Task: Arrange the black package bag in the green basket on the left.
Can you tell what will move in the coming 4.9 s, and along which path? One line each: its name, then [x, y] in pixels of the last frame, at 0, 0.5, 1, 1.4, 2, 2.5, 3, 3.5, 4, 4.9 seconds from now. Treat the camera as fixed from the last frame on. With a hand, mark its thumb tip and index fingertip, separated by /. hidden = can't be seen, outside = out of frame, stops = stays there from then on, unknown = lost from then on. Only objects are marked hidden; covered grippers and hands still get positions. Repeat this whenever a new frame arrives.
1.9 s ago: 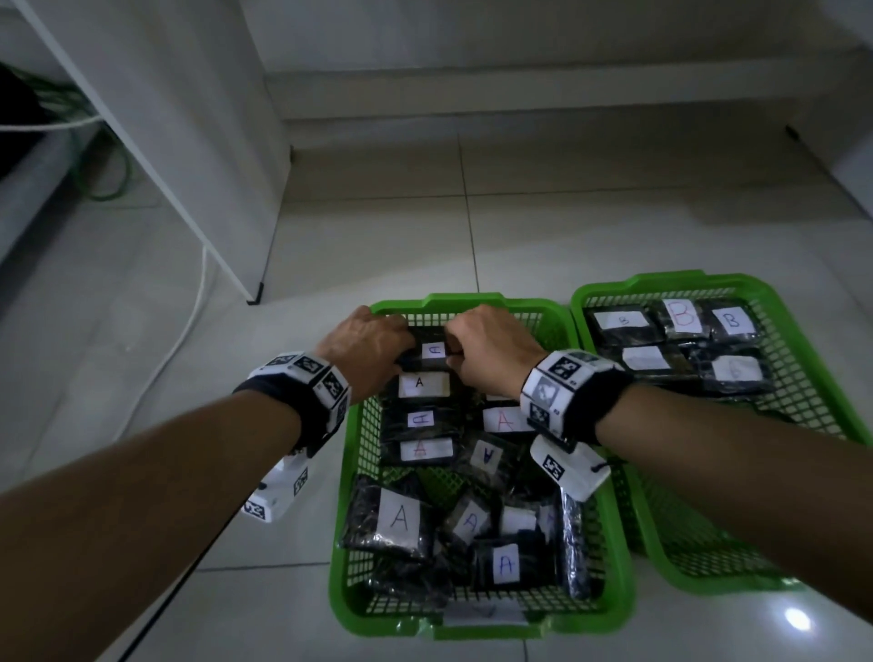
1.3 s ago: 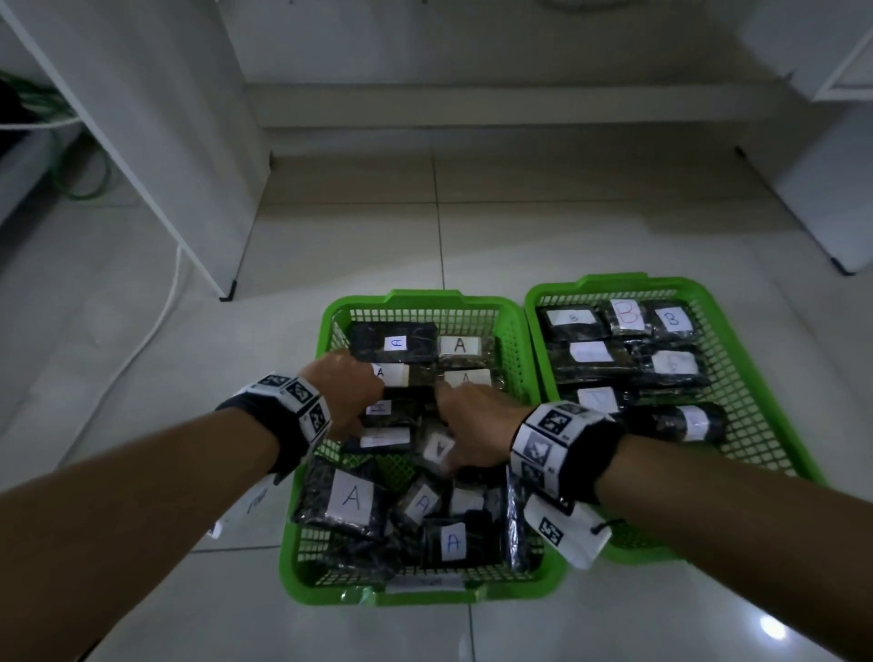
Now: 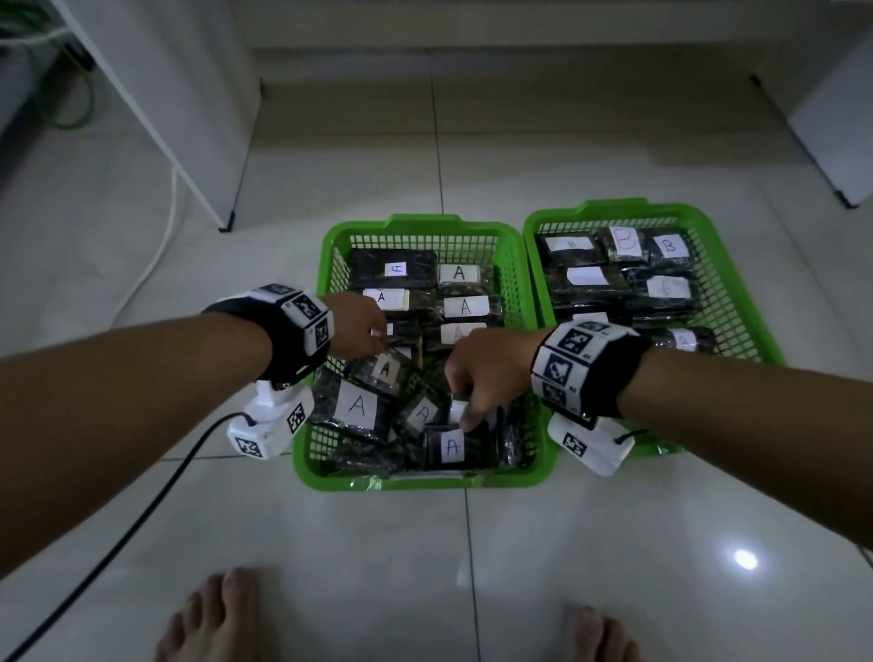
small black package with narrow blue A label: [420, 414] [420, 414] [425, 422] [412, 360] [391, 286] [407, 266] [422, 271] [437, 276] [455, 255] [465, 239]
small black package with A label: [462, 411] [453, 378] [444, 343] [464, 300] [468, 280] [465, 256] [454, 269] hidden hidden hidden
left hand: [387, 340]/[382, 342] [393, 360]/[384, 358] [428, 425]/[398, 407] [433, 334]/[426, 350] [406, 277]/[399, 276] [413, 271]/[420, 260] [415, 281]/[418, 273] [463, 293]/[457, 235] [429, 269]/[436, 250] [449, 273]/[468, 257]
right hand: [464, 419]/[481, 400] [463, 365]/[466, 360] [450, 362]/[465, 354] [455, 299]/[452, 295] [462, 302]/[483, 276] [487, 261]/[484, 237] [466, 290]/[467, 273] [454, 280]/[449, 281] [480, 282]/[472, 254] [455, 265]/[464, 231]

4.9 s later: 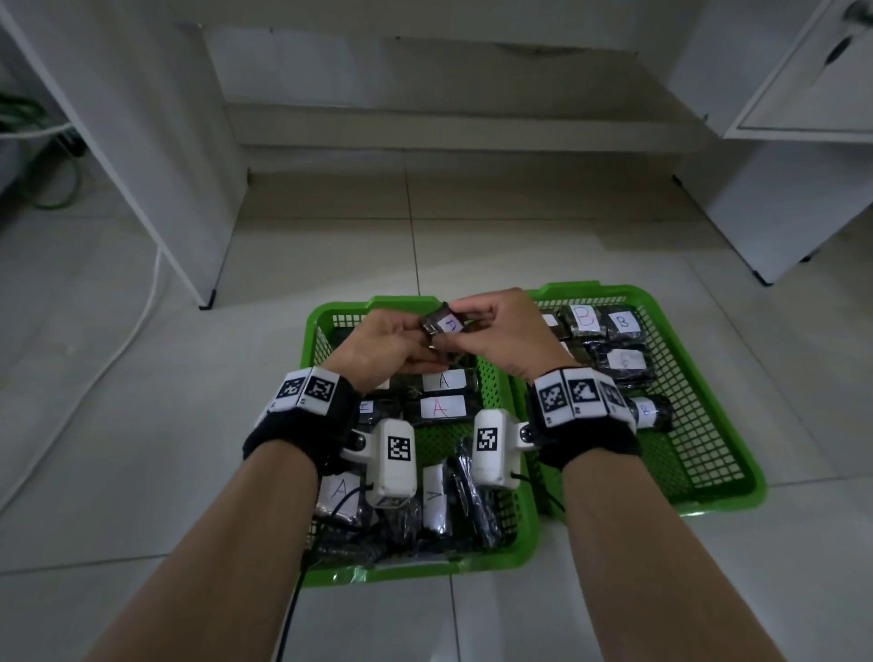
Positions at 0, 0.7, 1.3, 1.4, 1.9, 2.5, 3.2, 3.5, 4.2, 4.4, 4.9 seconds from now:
small shiny black package with black A label: [375, 447] [375, 447] [372, 456] [372, 447] [388, 417] [420, 366] [471, 340] [459, 350] [436, 345] [433, 346] [416, 341]
small black package with narrow blue A label: [443, 324] [439, 359] [437, 383] stops
left hand: [429, 354]/[446, 339] [384, 407]/[395, 359] [377, 446]/[366, 419] [375, 449]/[364, 422] [384, 412]/[380, 400] [349, 362]/[360, 358] [362, 440]/[364, 417] [368, 426]/[365, 406] [364, 383]/[377, 354] [366, 383]/[379, 358] [369, 358]/[366, 364]
right hand: [435, 348]/[442, 315] [438, 397]/[421, 379] [386, 437]/[396, 434] [386, 443]/[399, 439] [412, 411]/[407, 410] [416, 402]/[426, 359] [469, 372]/[482, 330] [462, 385]/[471, 337] [455, 353]/[449, 343] [445, 359]/[446, 345] [422, 371]/[431, 334]

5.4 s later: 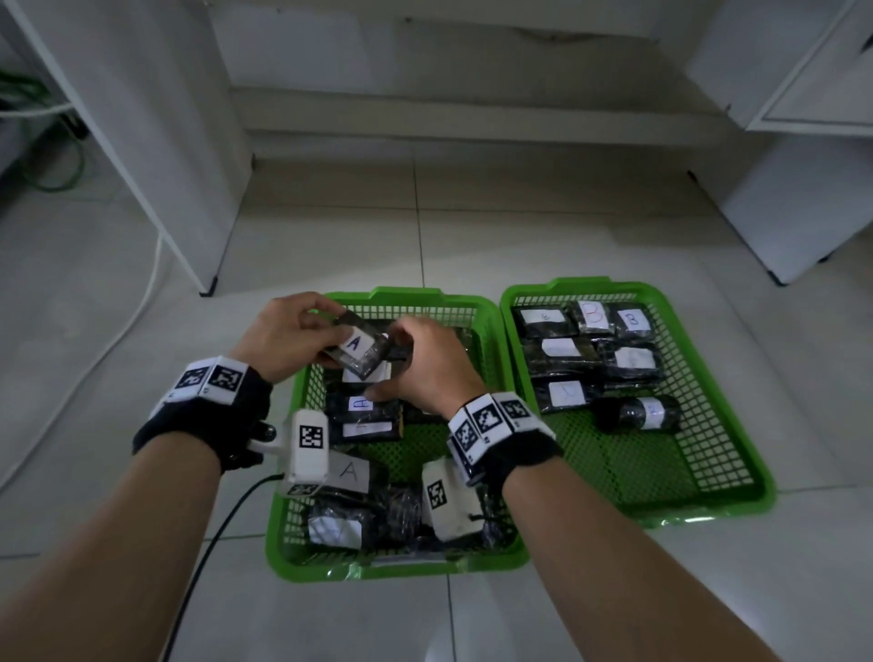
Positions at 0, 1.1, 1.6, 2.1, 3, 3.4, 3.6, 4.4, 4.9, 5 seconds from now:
small shiny black package with black A label: [360, 345] [437, 347] [443, 350] hidden hidden hidden hidden [410, 323] [430, 350] [433, 355]
long narrow black package: [475, 496] [475, 496] [476, 459] [447, 353] [487, 301] [502, 325] [498, 330] [463, 356] [466, 353] [466, 366]
left hand: [352, 335]/[349, 321] [376, 383]/[379, 368] [427, 383]/[441, 377] [434, 375]/[436, 344] [475, 322]/[476, 308] [452, 351]/[467, 328] [455, 365]/[466, 332] [420, 347]/[417, 304] [436, 370]/[446, 329] [436, 374]/[452, 329]
right hand: [360, 397]/[386, 348] [455, 360]/[460, 354] [479, 431]/[480, 422] [471, 333]/[468, 345] [465, 354]/[493, 264] [482, 382]/[507, 290] [483, 395]/[494, 297] [463, 406]/[462, 330] [459, 389]/[465, 339] [465, 414]/[468, 341]

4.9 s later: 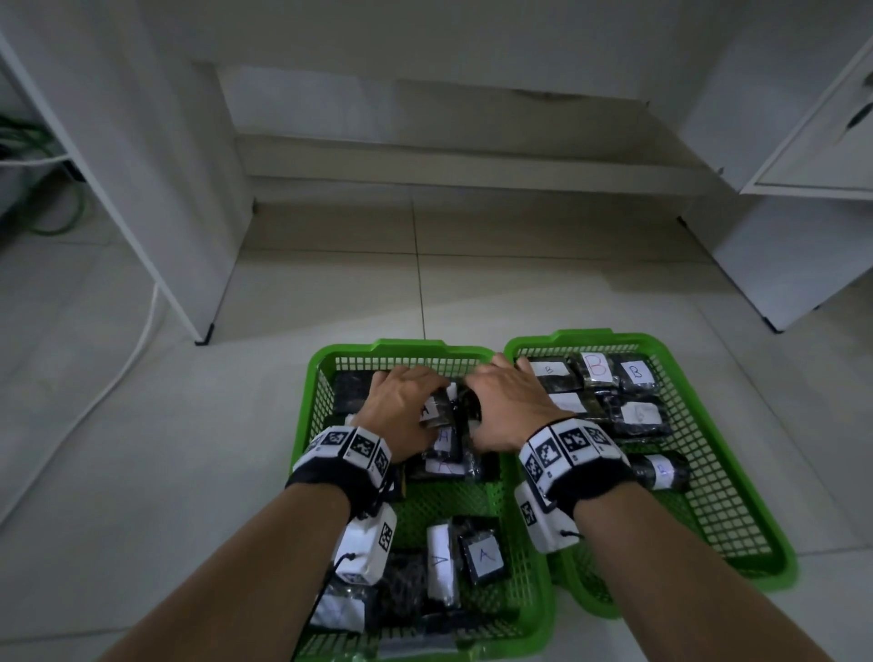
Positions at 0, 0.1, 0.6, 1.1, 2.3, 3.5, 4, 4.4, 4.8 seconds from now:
small shiny black package with black A label: [432, 407] [435, 412] [433, 408] [431, 405] [437, 399] [423, 447] [385, 419] [372, 414] [373, 409]
small black package with thin A label: [483, 556] [483, 556] [483, 556] [483, 556] [483, 556] [483, 556] [483, 556] [486, 581] [455, 423]
left hand: [439, 429]/[449, 385] [439, 433]/[455, 384] [435, 433]/[454, 390] [436, 424]/[446, 370] [452, 438]/[447, 368] [430, 435]/[426, 417] [381, 408]/[386, 395] [351, 405]/[370, 385] [348, 400]/[370, 387]
right hand: [463, 450]/[468, 395] [469, 477]/[472, 396] [470, 433]/[463, 377] [468, 456]/[467, 361] [438, 407]/[445, 366] [444, 498]/[442, 428] [491, 567]/[493, 542] [487, 560]/[490, 539] [457, 422]/[451, 409]

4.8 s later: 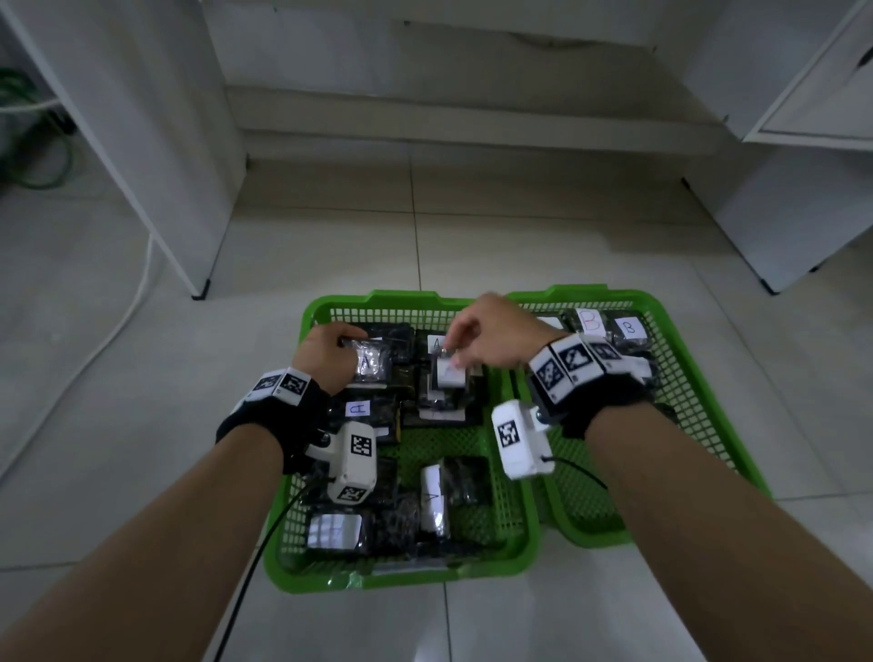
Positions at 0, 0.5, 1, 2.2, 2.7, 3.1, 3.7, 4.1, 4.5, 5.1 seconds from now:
small shiny black package with black A label: [370, 360] [369, 363] [366, 390] [360, 408] [355, 370] [351, 335] [357, 336] hidden hidden hidden
black package with blue A label: hidden hidden hidden [436, 525] [436, 530] [446, 362] [458, 330] [402, 325] [388, 330] hidden
slim black package with long white A label: [435, 500] [435, 500] [433, 500] [454, 476] [452, 470] stops
left hand: [345, 350]/[366, 339] [346, 354]/[368, 340] [363, 363]/[385, 371] [351, 384]/[379, 388] [342, 352]/[345, 336] [330, 322]/[344, 314] [364, 352]/[356, 318] [389, 351]/[392, 310] [390, 348]/[377, 332] [400, 358]/[399, 362]
right hand: [451, 368]/[445, 355] [440, 365]/[433, 355] [440, 490]/[453, 464] [461, 459]/[442, 445] [439, 523]/[440, 500] [458, 360]/[448, 340] [473, 335]/[465, 313] [422, 316]/[419, 302] [402, 350]/[398, 340] [342, 544]/[364, 515]

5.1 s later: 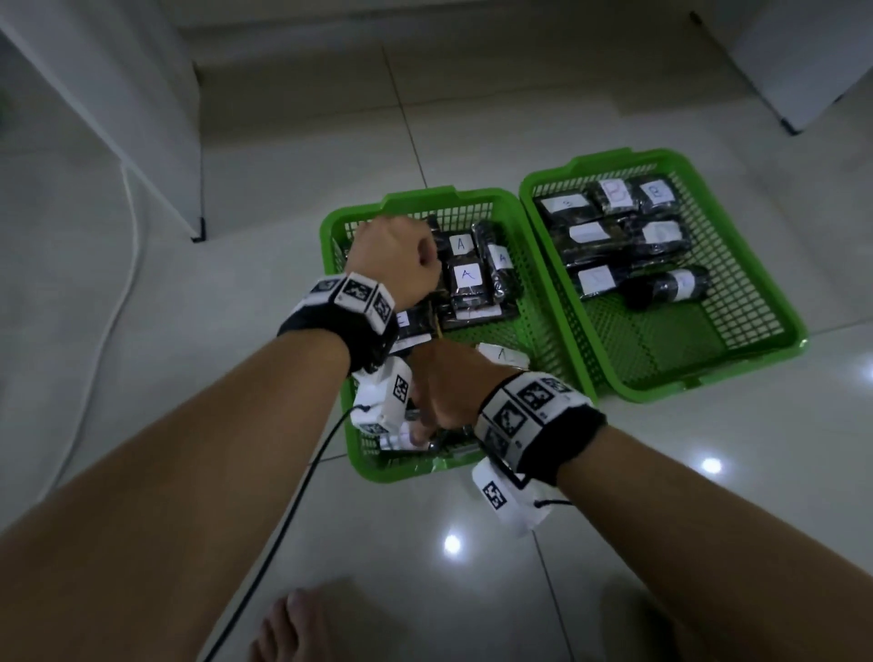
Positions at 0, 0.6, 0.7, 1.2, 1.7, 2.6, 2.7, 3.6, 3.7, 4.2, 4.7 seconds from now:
black package with wide white A label: [405, 437] [473, 237] [466, 231] [408, 274] [409, 298] [417, 303] [402, 269] [354, 239] [369, 233] [423, 242] [413, 242]
small glossy black package with A label: [519, 392] [519, 392] [519, 392] [519, 392] [519, 392] [526, 364] [507, 311] [513, 211] [513, 198] [501, 216] hidden
crinkled plain black package: [460, 413] [460, 413] [460, 413] [460, 413] [471, 389] [465, 409] stops
left hand: [435, 259]/[434, 264] [460, 263]/[452, 260] [455, 259]/[450, 258] [412, 293]/[402, 294] [410, 311]/[400, 317] [408, 293]/[409, 309] [396, 259]/[406, 277] [382, 249]/[353, 234] [393, 243]/[366, 229] [417, 247]/[413, 231] [418, 252]/[407, 234]
right hand: [421, 437]/[436, 409] [474, 257]/[486, 202] [461, 282]/[471, 198] [465, 360]/[471, 327] [480, 373]/[477, 363] [520, 343]/[529, 339] [526, 319]/[512, 310] [511, 209]/[509, 189] [496, 214]/[509, 187] [489, 240]/[493, 201] [488, 225]/[483, 215]

